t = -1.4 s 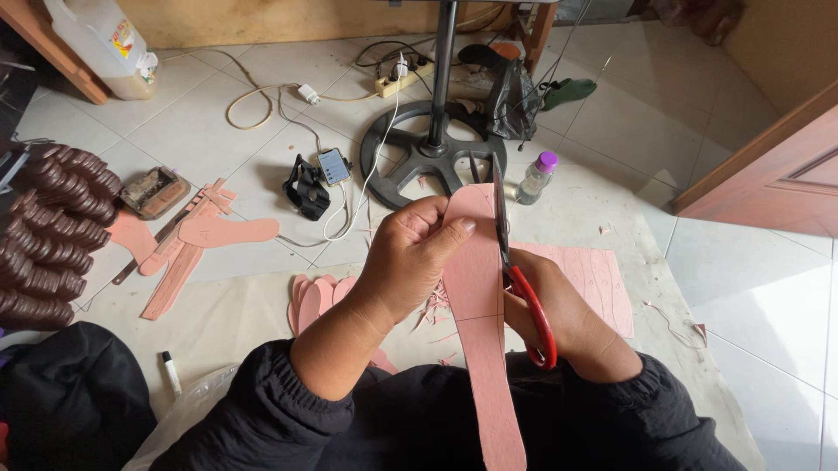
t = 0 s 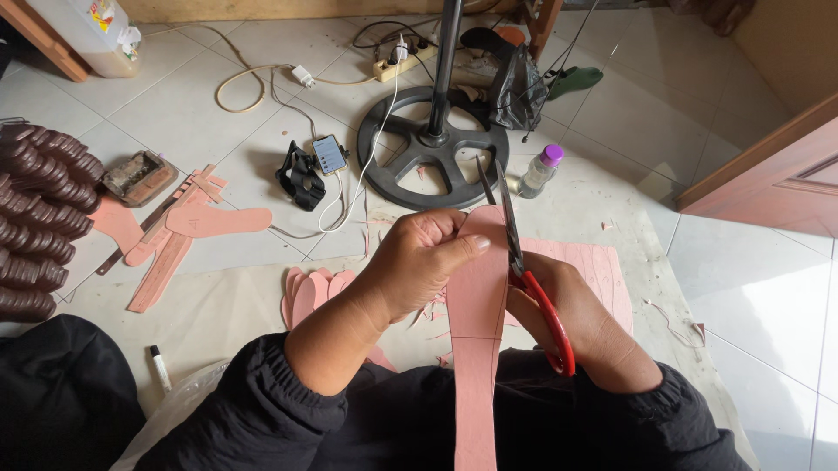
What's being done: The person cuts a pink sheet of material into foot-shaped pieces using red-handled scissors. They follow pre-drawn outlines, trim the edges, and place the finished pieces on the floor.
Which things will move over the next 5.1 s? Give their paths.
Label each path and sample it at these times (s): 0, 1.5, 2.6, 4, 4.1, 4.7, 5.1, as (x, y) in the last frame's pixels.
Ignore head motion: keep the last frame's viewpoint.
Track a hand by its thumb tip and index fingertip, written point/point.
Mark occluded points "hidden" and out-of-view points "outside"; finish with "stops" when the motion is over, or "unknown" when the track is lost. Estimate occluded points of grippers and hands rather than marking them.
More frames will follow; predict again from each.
red-handled scissors: (519, 271) (521, 276) (525, 278) (555, 245) (546, 251) (568, 229) (510, 265)
pink insole with rounded ends: (477, 336) (457, 349) (418, 320) (449, 297) (454, 293) (507, 222) (458, 174)
left hand: (479, 242)/(490, 243) (482, 253)/(501, 247) (477, 240)/(497, 235) (456, 199)/(466, 198) (449, 192)/(457, 194) (495, 262)/(498, 263) (466, 217)/(467, 205)
right hand: (506, 294)/(506, 286) (510, 302)/(506, 299) (515, 311)/(515, 313) (520, 263)/(504, 268) (506, 277)/(494, 279) (529, 254)/(516, 248) (491, 305)/(485, 286)

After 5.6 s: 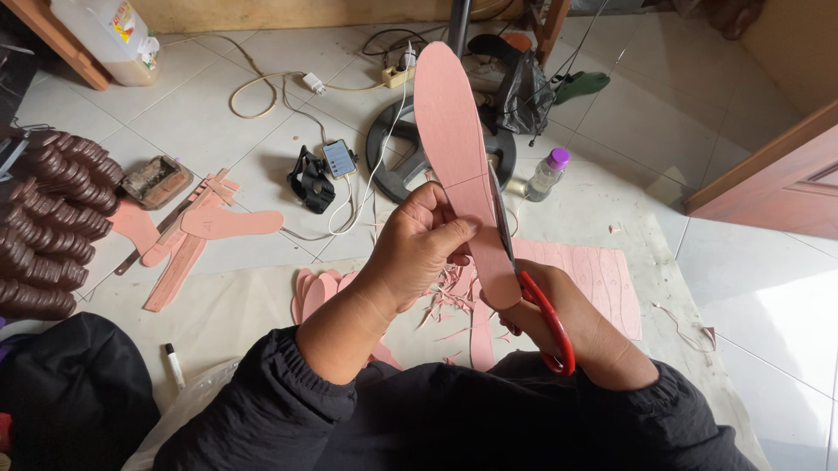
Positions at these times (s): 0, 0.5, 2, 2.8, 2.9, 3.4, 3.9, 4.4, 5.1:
red-handled scissors: (517, 272) (518, 273) (522, 274) (514, 257) (514, 257) (510, 259) (511, 250) stops
pink insole with rounded ends: (465, 178) (461, 184) (456, 189) (469, 213) (470, 213) (466, 210) (477, 229) (476, 224) (478, 243)
left hand: (472, 219)/(472, 211) (470, 222)/(473, 212) (470, 225)/(472, 215) (466, 216)/(468, 203) (467, 216)/(470, 203) (461, 215)/(464, 205) (469, 229)/(473, 218) (468, 224)/(472, 215) (454, 219)/(461, 210)
right hand: (496, 302)/(498, 302) (493, 300)/(499, 307) (510, 302)/(516, 303) (513, 316)/(510, 310) (514, 314)/(515, 314) (515, 316)/(519, 310) (499, 307)/(507, 314) (501, 305)/(518, 321) (507, 307)/(525, 324)

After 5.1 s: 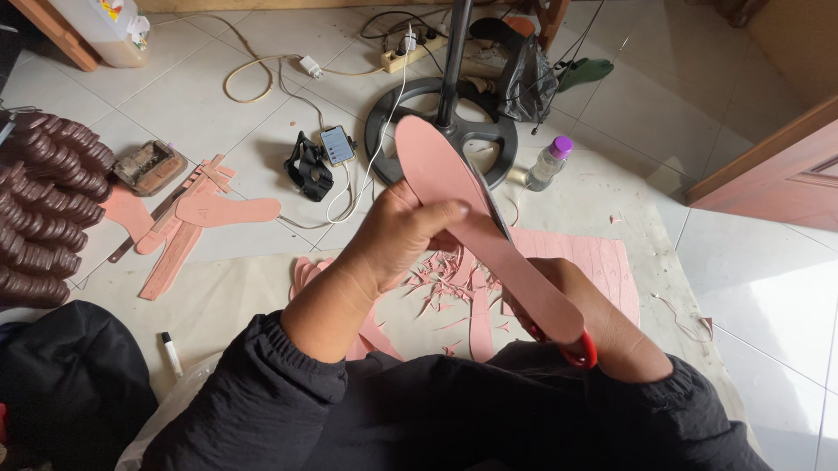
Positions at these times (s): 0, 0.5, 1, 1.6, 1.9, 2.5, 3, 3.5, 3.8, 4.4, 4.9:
red-handled scissors: (509, 239) (517, 245) (512, 241) (515, 246) (519, 243) (513, 241) (515, 243) (513, 247) (515, 257) (516, 259) (500, 247)
pink insole with rounded ends: (482, 232) (495, 245) (492, 242) (501, 258) (507, 256) (503, 255) (512, 265) (510, 266) (513, 281) (512, 281) (504, 282)
left hand: (458, 207)/(464, 198) (476, 223)/(485, 216) (473, 219)/(475, 215) (470, 221)/(479, 215) (474, 222)/(483, 215) (472, 219)/(476, 207) (480, 229)/(488, 220) (479, 229)/(486, 219) (481, 236)/(492, 221) (479, 237)/(490, 225) (474, 238)/(484, 229)
right hand: (510, 297)/(528, 314) (515, 301)/(536, 325) (510, 301)/(525, 319) (512, 298)/(532, 324) (512, 295)/(533, 321) (515, 290)/(531, 316) (519, 298)/(525, 312) (516, 292)/(531, 311) (514, 309)/(527, 318) (511, 306)/(531, 322) (500, 300)/(510, 314)

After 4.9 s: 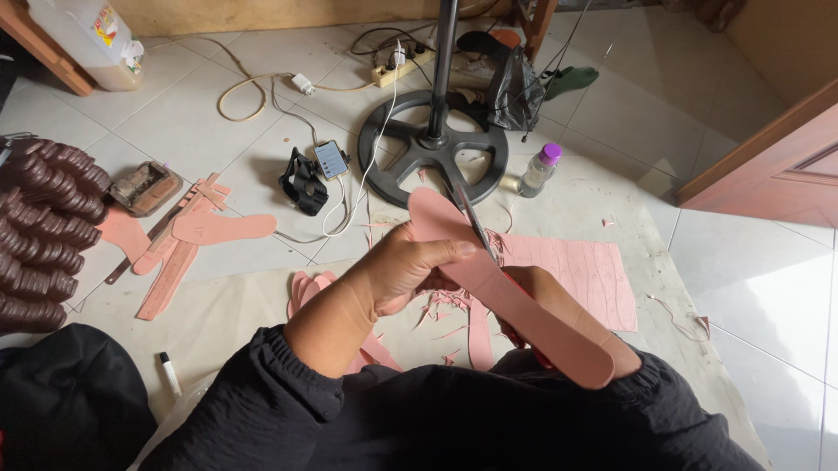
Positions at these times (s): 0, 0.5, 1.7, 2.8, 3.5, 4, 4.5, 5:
red-handled scissors: (492, 255) (498, 259) (686, 270) (622, 283) (611, 270) (551, 239) (490, 216) (512, 206)
pink insole with rounded ends: (499, 289) (501, 289) hidden (356, 312) stops
pink insole with squared heel: (478, 330) (478, 330) (478, 330) (493, 335) (447, 228) (470, 257) (398, 114) (400, 134)
left hand: (466, 247)/(477, 238) (464, 246)/(470, 239) (382, 305)/(398, 267) (471, 357)/(454, 338) (425, 270)/(415, 236) (439, 283)/(438, 271) (357, 175)/(371, 159) (386, 196)/(402, 184)
right hand: (494, 308)/(505, 321) (491, 291)/(496, 307) (658, 261)/(631, 260) (592, 288)/(576, 300) (584, 274)/(574, 293) (527, 249)/(532, 276) (475, 237)/(482, 251) (491, 223)/(492, 233)

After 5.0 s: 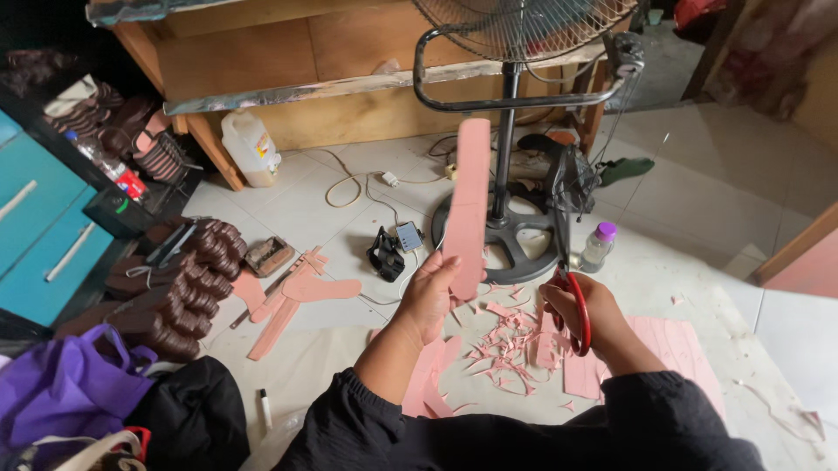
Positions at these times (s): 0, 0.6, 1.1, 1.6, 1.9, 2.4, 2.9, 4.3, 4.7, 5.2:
red-handled scissors: (566, 273) (593, 261) (586, 262) (578, 272) (566, 278) (556, 299) (545, 316) (542, 335) (546, 340) (551, 338)
pink insole with squared heel: (467, 209) (463, 217) (454, 203) (436, 205) (454, 197) (506, 235) (465, 237) (472, 243) (473, 249) (483, 256)
left hand: (455, 260)/(468, 252) (475, 268)/(481, 251) (470, 265)/(475, 244) (448, 250)/(455, 268) (458, 258)/(467, 278) (506, 275)/(512, 275) (478, 266)/(488, 254) (488, 280)/(495, 265) (492, 287)/(499, 279) (502, 294)/(512, 283)
right hand: (546, 288)/(549, 298) (568, 273)/(563, 278) (562, 272)/(558, 277) (552, 282)/(552, 288) (538, 291)/(539, 296) (531, 316)/(530, 315) (528, 344)/(530, 340) (538, 358)/(550, 376) (542, 360)/(547, 375) (549, 361)/(553, 374)

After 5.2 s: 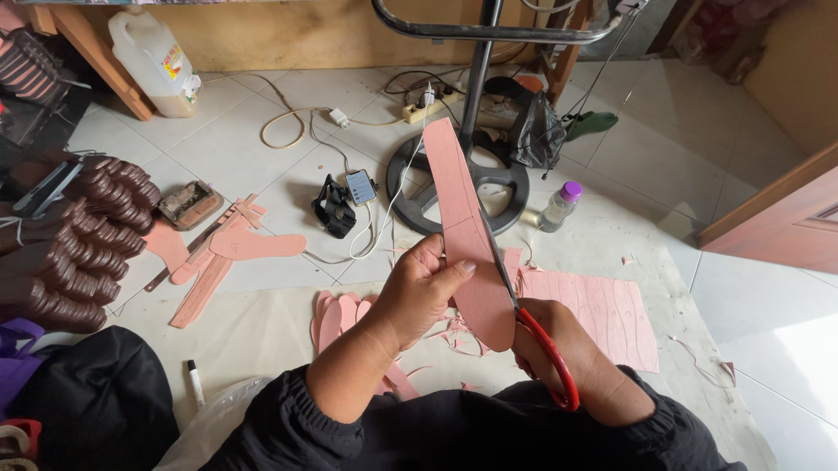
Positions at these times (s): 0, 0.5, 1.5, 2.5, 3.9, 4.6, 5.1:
red-handled scissors: (517, 309) (515, 309) (516, 304) (512, 307) (509, 292) (507, 292) (508, 302)
pink insole with squared heel: (465, 235) (466, 241) (462, 246) (468, 266) (472, 275) (487, 298) (478, 295)
left hand: (470, 264)/(482, 251) (470, 266)/(480, 256) (463, 259)/(472, 253) (458, 254)/(462, 254) (459, 253)/(466, 248) (462, 267)/(468, 260) (458, 264)/(465, 254)
right hand: (514, 333)/(516, 347) (504, 328)/(504, 330) (506, 323)/(510, 339) (502, 338)/(500, 339) (510, 344)/(506, 345) (508, 351)/(506, 348) (498, 351)/(499, 343)

